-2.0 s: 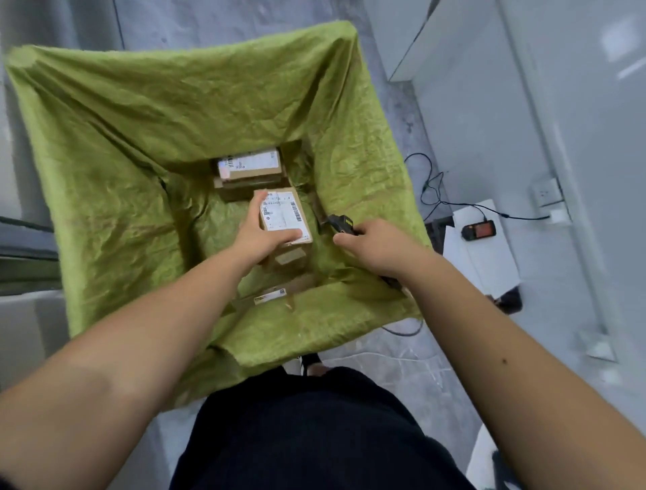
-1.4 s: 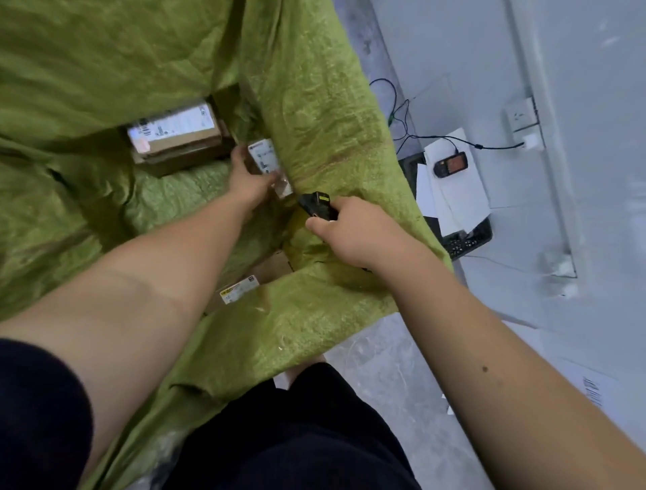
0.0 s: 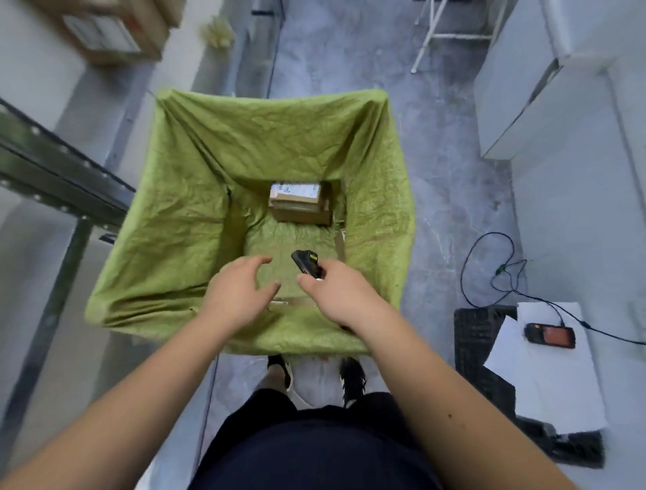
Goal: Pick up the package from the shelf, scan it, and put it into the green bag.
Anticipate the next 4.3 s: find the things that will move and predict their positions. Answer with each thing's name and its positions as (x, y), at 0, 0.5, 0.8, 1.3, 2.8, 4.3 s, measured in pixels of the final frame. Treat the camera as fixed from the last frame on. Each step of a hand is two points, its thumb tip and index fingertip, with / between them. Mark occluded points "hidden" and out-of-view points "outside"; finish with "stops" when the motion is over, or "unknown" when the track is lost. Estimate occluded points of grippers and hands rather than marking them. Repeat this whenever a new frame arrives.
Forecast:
black handheld barcode scanner: (307, 263) (244, 304) (130, 431) outside hidden hidden
left hand: (277, 283)/(268, 260) (208, 371)/(175, 345) outside unknown
right hand: (298, 274)/(308, 275) (237, 325)/(252, 310) (132, 462)/(153, 429) outside unknown

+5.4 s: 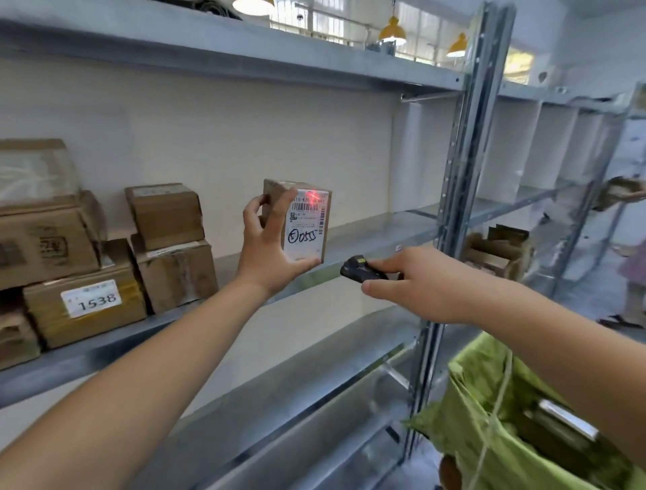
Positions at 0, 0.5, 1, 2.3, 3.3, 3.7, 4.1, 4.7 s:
black handheld barcode scanner: (360, 270) (366, 306) (422, 338) (605, 435) (562, 421) (554, 434) (548, 439) (547, 443)
cardboard package marked 0555: (301, 223) (294, 235) (348, 305) (546, 379) (513, 435) (499, 448) (490, 435) (474, 417)
left hand: (319, 262)/(295, 191) (315, 274)/(288, 203) (366, 351)/(326, 266) (565, 409)/(529, 348) (527, 444)/(500, 417) (504, 457)/(490, 425) (507, 446)/(479, 416) (493, 444)/(479, 422)
right hand: (361, 280)/(361, 274) (367, 318)/(373, 308) (418, 352)/(426, 347) (604, 439)/(613, 445) (557, 423)/(562, 438) (550, 436)/(558, 450) (544, 436)/(550, 455) (543, 442)/(551, 460)

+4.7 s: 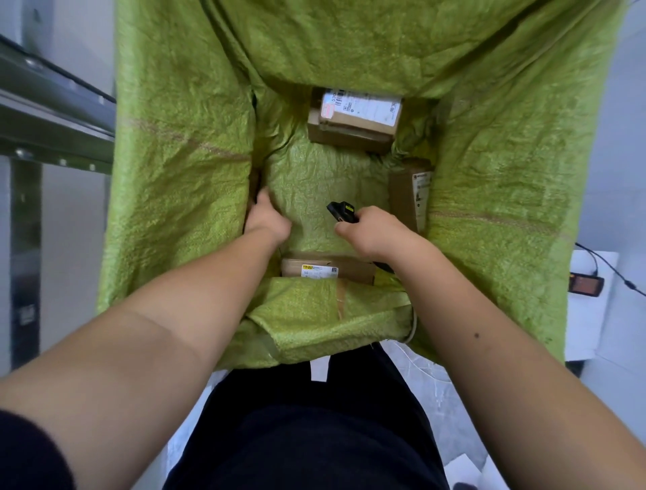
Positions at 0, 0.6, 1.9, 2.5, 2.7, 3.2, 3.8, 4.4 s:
black handheld barcode scanner: (342, 212) (344, 228) hidden hidden hidden hidden hidden hidden
left hand: (288, 216)/(264, 186) (312, 246)/(281, 203) unknown
right hand: (337, 224)/(350, 232) (344, 244)/(352, 243) unknown

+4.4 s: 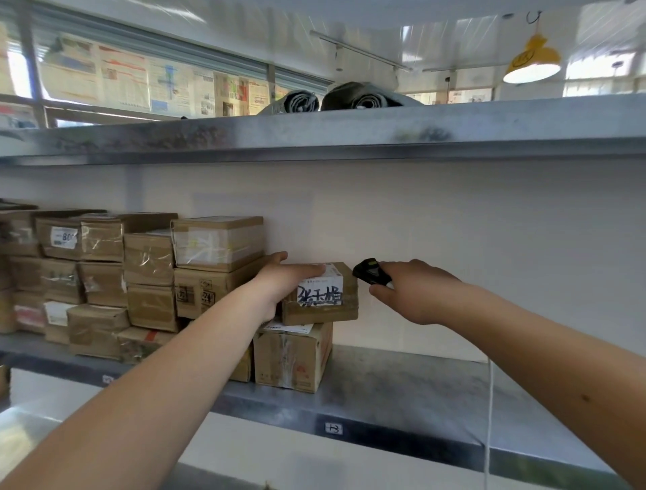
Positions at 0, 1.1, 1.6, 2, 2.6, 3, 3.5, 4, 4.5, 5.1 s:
black handheld barcode scanner: (370, 272) (352, 360) (368, 432) (372, 456) outside hidden hidden hidden hidden hidden
cardboard package with black handwriting on its side: (320, 294) (320, 292) (323, 291) (321, 287) (426, 342) outside hidden hidden hidden hidden
left hand: (326, 268)/(288, 255) (317, 333)/(300, 263) (319, 329)/(301, 263) (320, 324)/(293, 255) (423, 413)/(392, 294) outside unknown
right hand: (373, 282)/(379, 276) (351, 368)/(364, 370) (367, 449)/(396, 463) (366, 483)/outside outside unknown

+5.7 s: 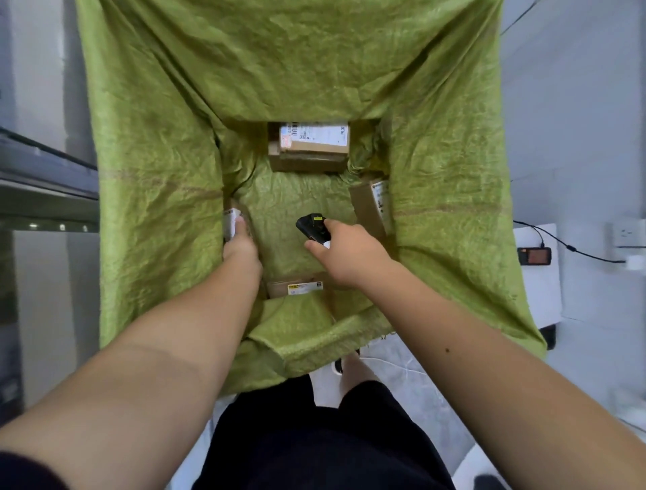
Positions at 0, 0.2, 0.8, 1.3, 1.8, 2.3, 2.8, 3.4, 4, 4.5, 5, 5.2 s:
black handheld barcode scanner: (313, 227) (307, 233) (309, 239) (323, 237) (349, 268) outside outside hidden hidden hidden hidden hidden
left hand: (229, 221)/(231, 240) (247, 244)/(229, 235) (259, 247)/(243, 239) (276, 253)/(255, 231) (309, 303)/(264, 259) outside outside unknown
right hand: (307, 239)/(326, 228) (302, 246)/(320, 235) (303, 251)/(320, 239) (318, 251)/(336, 238) (349, 292)/(357, 270) outside/(313, 465) outside unknown

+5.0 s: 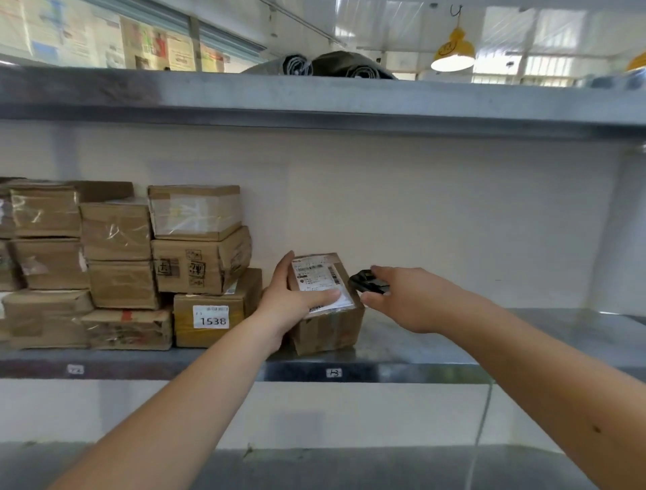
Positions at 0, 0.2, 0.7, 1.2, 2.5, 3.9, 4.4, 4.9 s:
black handheld barcode scanner: (368, 282) (378, 292) (387, 379) (392, 461) outside outside outside outside
taped cardboard package with red-stamped label: (325, 302) (330, 299) (327, 318) (328, 320) (332, 319) stops
left hand: (341, 293)/(294, 250) (343, 314)/(315, 251) (338, 372)/(317, 278) (343, 372)/(320, 280) (349, 373)/(325, 278) (351, 376)/(330, 283) stops
right hand: (361, 290)/(370, 275) (370, 300)/(377, 287) (381, 389)/(392, 366) (384, 481)/(399, 437) outside outside outside outside

